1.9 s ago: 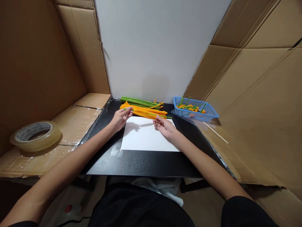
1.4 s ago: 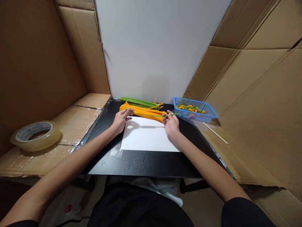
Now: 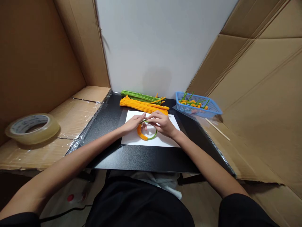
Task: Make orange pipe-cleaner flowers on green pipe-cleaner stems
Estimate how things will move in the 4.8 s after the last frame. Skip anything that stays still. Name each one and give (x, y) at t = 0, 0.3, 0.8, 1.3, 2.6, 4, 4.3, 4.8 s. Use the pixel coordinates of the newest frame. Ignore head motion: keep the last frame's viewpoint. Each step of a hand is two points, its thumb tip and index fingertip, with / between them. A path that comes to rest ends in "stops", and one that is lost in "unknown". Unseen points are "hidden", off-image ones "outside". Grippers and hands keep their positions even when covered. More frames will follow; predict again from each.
green pipe-cleaner stem with orange coil flower: (142, 136) (144, 123) (144, 120) (145, 119) stops
left hand: (147, 113)/(149, 125) (148, 121)/(145, 114) (144, 117)/(146, 114) (147, 118)/(144, 109) (146, 120)/(148, 116) (147, 119)/(147, 117) (147, 117)/(145, 113) (148, 119)/(146, 113)
right hand: (149, 122)/(144, 123) (155, 113)/(151, 115) (157, 117)/(150, 114) (155, 118)/(147, 114) (152, 117)/(153, 109) (151, 115)/(152, 115) (151, 115)/(152, 115) (151, 116)/(151, 117)

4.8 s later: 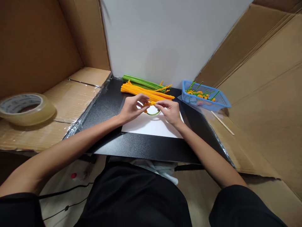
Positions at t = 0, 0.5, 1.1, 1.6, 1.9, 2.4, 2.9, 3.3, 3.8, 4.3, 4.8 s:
green pipe-cleaner stem with orange coil flower: (149, 105) (149, 105) (151, 102) (148, 102) (156, 98) (154, 101) (148, 108) (147, 106) (145, 105) (152, 102) (151, 103)
left hand: (152, 107)/(150, 100) (153, 108)/(149, 100) (148, 102)/(144, 107) (145, 100)/(142, 105) (129, 90)/(129, 95) (132, 95)/(130, 96) (150, 112)/(151, 105) (151, 109)/(148, 106) (150, 107)/(147, 107) (150, 109)/(149, 105) (152, 104)/(147, 110)
right hand: (155, 105)/(155, 105) (156, 105)/(156, 106) (159, 100)/(160, 98) (157, 105)/(155, 109) (170, 102)/(166, 105) (165, 107)/(163, 109) (162, 106)/(157, 104) (159, 106)/(155, 104) (155, 109)/(152, 108) (158, 101)/(158, 100) (157, 105)/(155, 104)

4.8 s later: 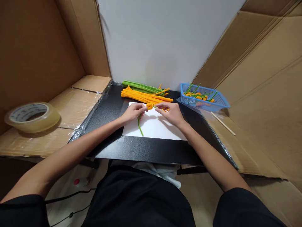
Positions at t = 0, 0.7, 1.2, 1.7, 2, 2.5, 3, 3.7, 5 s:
green pipe-cleaner stem with orange coil flower: (150, 107) (147, 109) (146, 109) (144, 109) (143, 110) (147, 110) (145, 113) (149, 113) (145, 108)
left hand: (151, 108)/(146, 113) (144, 106)/(140, 112) (149, 114)/(150, 106) (152, 111)/(149, 109) (150, 111)/(148, 111) (151, 115)/(151, 108) (149, 114)/(147, 113) (150, 118)/(153, 109) (150, 110)/(147, 110)
right hand: (156, 109)/(154, 107) (157, 108)/(154, 110) (152, 110)/(151, 112) (150, 113)/(152, 115) (149, 113)/(151, 117) (155, 108)/(155, 110) (153, 111)/(152, 112) (156, 108)/(155, 109) (150, 116)/(151, 118)

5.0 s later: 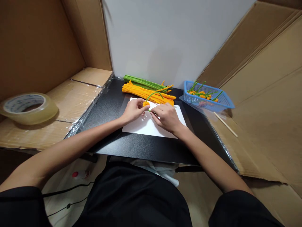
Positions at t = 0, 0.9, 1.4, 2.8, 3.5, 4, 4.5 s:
green pipe-cleaner stem with orange coil flower: (146, 105) (150, 104) stops
left hand: (152, 107)/(148, 106) (152, 109)/(154, 103) (151, 111)/(155, 108) (157, 110)/(157, 106) (155, 108)/(156, 102) stops
right hand: (151, 113)/(152, 115) (155, 106)/(155, 107) (154, 108)/(154, 110) (158, 105)/(157, 107) (155, 106)/(156, 108) (158, 107)/(159, 110) (158, 106)/(159, 110)

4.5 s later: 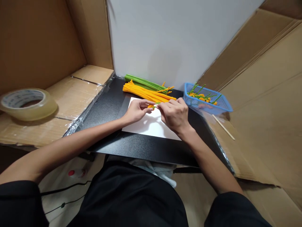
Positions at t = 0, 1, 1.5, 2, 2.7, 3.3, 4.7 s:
green pipe-cleaner stem with orange coil flower: (151, 107) (156, 107) (156, 108) (156, 109) (152, 109) (153, 106) (144, 116)
left hand: (156, 110)/(155, 105) (155, 110)/(154, 104) (156, 110)/(155, 104) (156, 108)/(152, 106) (154, 105)/(145, 104) (152, 102)/(146, 104) (153, 97)/(142, 114)
right hand: (158, 107)/(159, 111) (155, 107)/(156, 105) (157, 107)/(155, 108) (157, 107)/(156, 107) (153, 110)/(152, 108) (153, 108)/(153, 106) (147, 118)/(144, 119)

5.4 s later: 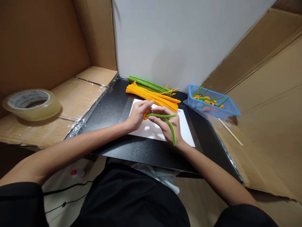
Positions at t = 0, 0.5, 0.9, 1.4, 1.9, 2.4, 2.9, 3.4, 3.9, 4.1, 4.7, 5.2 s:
green pipe-cleaner stem with orange coil flower: (149, 115) (156, 113) (161, 113) (159, 116) (156, 118) (155, 118) (153, 117) (155, 116) (156, 115) (155, 116) (156, 114) (156, 111)
left hand: (156, 100)/(145, 111) (159, 104)/(157, 107) (163, 107)/(161, 113) (165, 110)/(159, 114) (161, 114)/(155, 117) (152, 115)/(155, 117) (155, 113)/(154, 116) (156, 115)/(155, 115) (155, 111)/(155, 114) (156, 112)/(156, 114) (155, 112)/(157, 114) (159, 116)/(158, 112)
right hand: (148, 118)/(151, 112) (154, 114)/(156, 111) (161, 113)/(158, 111) (160, 115)/(155, 114) (156, 117)/(153, 116) (155, 117)/(150, 114) (154, 117)/(150, 116) (155, 116)/(152, 118) (155, 114)/(154, 115) (154, 115)/(154, 117) (154, 115)/(156, 118) (158, 110)/(156, 112)

